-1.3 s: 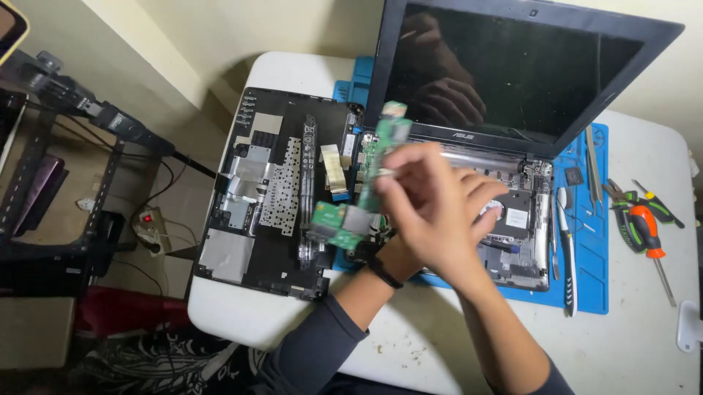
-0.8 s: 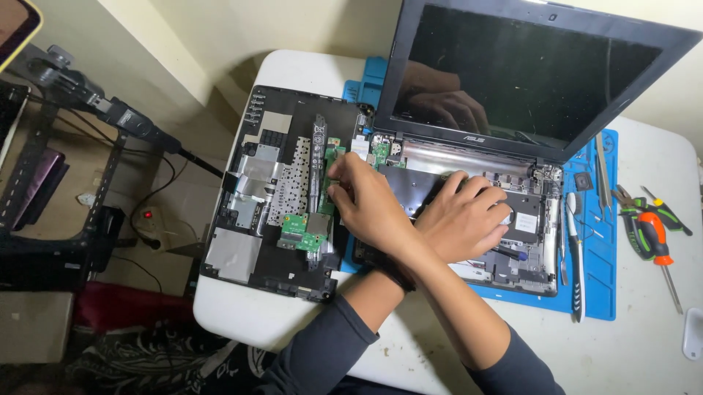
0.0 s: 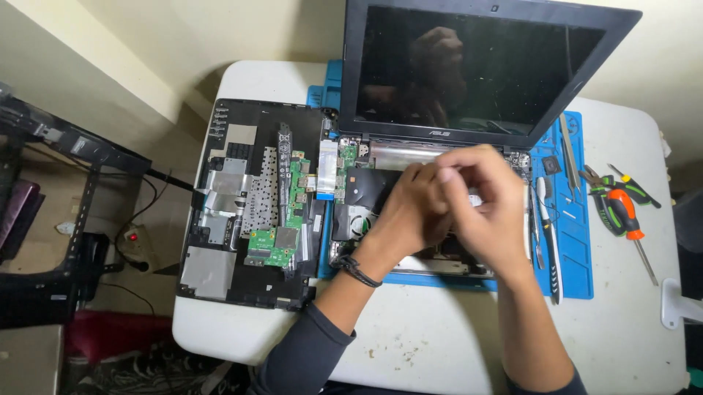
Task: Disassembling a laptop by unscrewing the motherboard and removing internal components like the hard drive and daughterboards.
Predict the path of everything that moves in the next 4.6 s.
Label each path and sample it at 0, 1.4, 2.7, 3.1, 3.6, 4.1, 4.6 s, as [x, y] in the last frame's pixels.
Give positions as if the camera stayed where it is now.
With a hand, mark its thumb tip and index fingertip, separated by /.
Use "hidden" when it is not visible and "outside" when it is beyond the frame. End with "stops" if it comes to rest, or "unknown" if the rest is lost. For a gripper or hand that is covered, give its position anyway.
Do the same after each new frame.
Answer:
black hard drive in caddy: hidden [475, 207] [480, 206] [481, 205] [508, 199] [315, 182] [287, 169]
left hand: [454, 200]/[452, 195] [443, 207]/[442, 176] [448, 205]/[441, 176] [446, 204]/[441, 177] [439, 189]/[437, 174] [461, 194]/[447, 172] [462, 199]/[449, 173]
right hand: [444, 167]/[437, 160] [520, 201]/[513, 200] [515, 198]/[530, 183] [510, 193]/[521, 179] [538, 188]/[536, 179] [336, 172]/[337, 156] [309, 158]/[314, 139]

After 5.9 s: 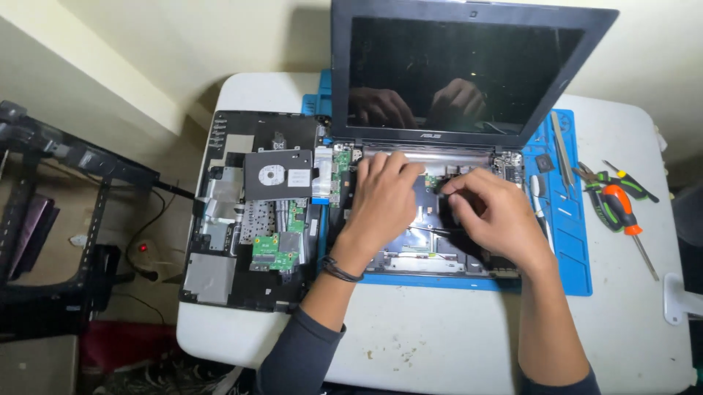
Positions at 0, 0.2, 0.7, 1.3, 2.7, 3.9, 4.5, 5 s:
precision screwdriver with blue cap: [440, 232] [442, 234] [450, 217] [458, 198] [523, 178] [504, 143] [485, 153] [480, 165]
left hand: [407, 191]/[419, 172] [398, 191]/[420, 179] [398, 181]/[417, 173] [404, 174]/[416, 166] [416, 209]/[414, 169] [416, 210]/[416, 178] [473, 172]/[470, 166] [461, 181]/[453, 169]
right hand: [454, 196]/[446, 191] [435, 252]/[442, 216] [455, 221]/[454, 219] [473, 205]/[469, 198] [546, 172]/[544, 172] [527, 143]/[504, 131] [529, 177]/[491, 147] [502, 157]/[491, 153]

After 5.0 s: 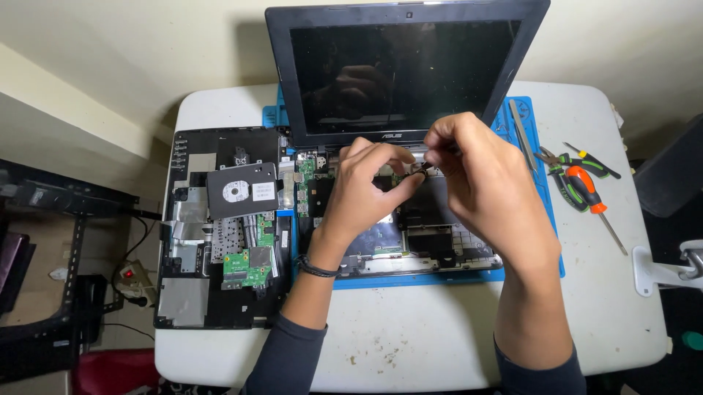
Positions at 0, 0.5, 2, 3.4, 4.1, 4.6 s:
precision screwdriver with blue cap: [432, 161] [450, 161] [457, 167] [481, 162] [462, 171] [458, 188]
left hand: [421, 178]/[411, 167] [387, 201]/[397, 174] [387, 200]/[397, 174] [389, 186]/[390, 195] [410, 192]/[415, 188] [397, 186]/[411, 185]
right hand: [450, 152]/[437, 149] [484, 164]/[455, 160] [478, 177]/[452, 171] [497, 139]/[499, 149] [471, 152]/[475, 159] [452, 178]/[467, 175]

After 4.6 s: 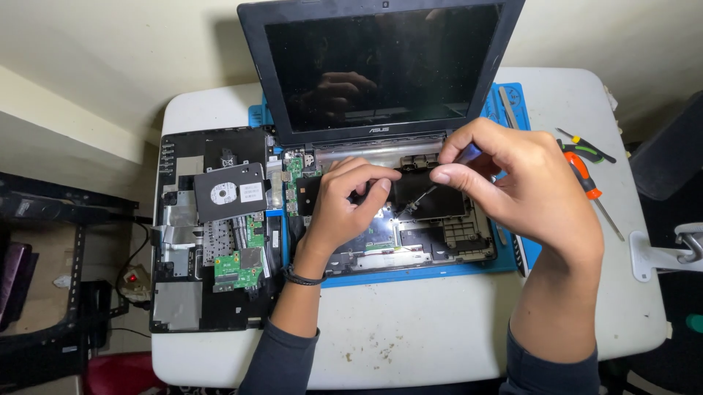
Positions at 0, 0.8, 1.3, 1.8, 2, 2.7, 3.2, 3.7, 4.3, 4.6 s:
precision screwdriver with blue cap: [443, 181] [430, 201] [428, 202] [419, 212] [414, 215] [420, 207] [418, 195] [418, 196] [417, 204] [420, 206]
left hand: [385, 181]/[398, 180] [393, 192]/[404, 193] [394, 193]/[403, 194] [401, 200]/[415, 200] [401, 217]/[413, 217] [417, 226]/[415, 213] [420, 214]/[411, 206] [422, 212]/[405, 208] [404, 199]/[412, 186] [370, 179]/[380, 183]
right hand: [436, 172]/[451, 168] [426, 191]/[437, 194] [426, 191]/[437, 192] [416, 209]/[424, 212] [406, 215]/[410, 223] [419, 212]/[407, 209] [430, 184]/[395, 175] [419, 194]/[398, 155] [422, 191]/[425, 194] [420, 186]/[442, 182]

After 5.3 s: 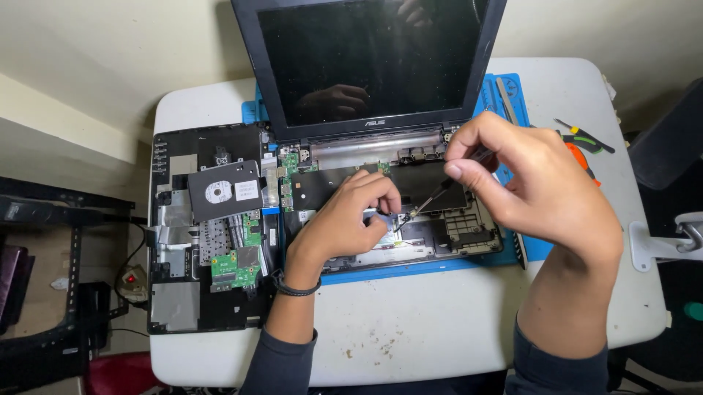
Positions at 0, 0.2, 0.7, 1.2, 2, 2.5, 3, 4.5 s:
precision screwdriver with blue cap: [444, 188] [429, 191] [425, 195] [423, 198] [419, 204] [432, 200] [432, 204] [458, 175]
left hand: [376, 219]/[392, 216] [373, 217]/[392, 213] [373, 214]/[391, 215] [373, 213]/[389, 214] [370, 214]/[385, 214] [372, 212]/[391, 213] [373, 215]/[396, 213] [392, 210]/[390, 205]
right hand: [457, 163]/[461, 170] [437, 171]/[441, 174] [430, 176]/[437, 178] [427, 181]/[434, 182] [452, 204]/[419, 208] [433, 179]/[453, 172] [444, 197]/[450, 188] [476, 160]/[492, 155]

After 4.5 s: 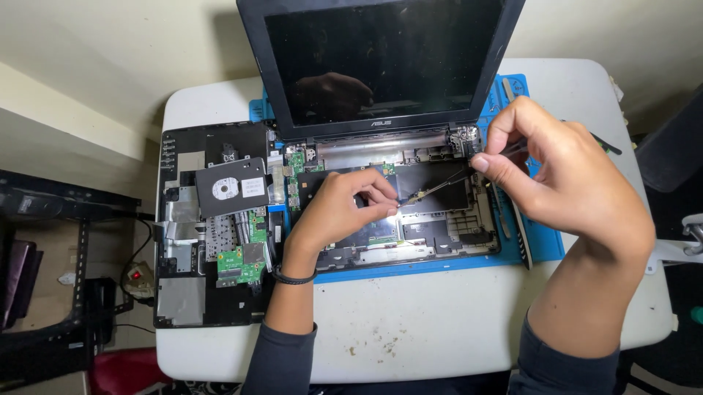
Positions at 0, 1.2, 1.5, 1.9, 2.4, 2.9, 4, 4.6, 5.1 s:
precision screwdriver with blue cap: [464, 173] [425, 174] [403, 182] [391, 187] [385, 196] stops
left hand: [397, 208]/[395, 203] [340, 152]/[369, 178] [342, 151]/[372, 181] [347, 152]/[375, 184] [352, 155]/[375, 188] [375, 202]/[389, 206] [379, 207]/[368, 201] [382, 201]/[386, 205] [358, 185]/[374, 185]
right hand: [482, 159]/[498, 154] [416, 170]/[433, 161] [397, 178]/[411, 172] [388, 183]/[399, 175] [384, 198]/[394, 188] [375, 190]/[377, 199] [367, 222]/[371, 196] [421, 197]/[399, 211] [391, 189]/[407, 188]

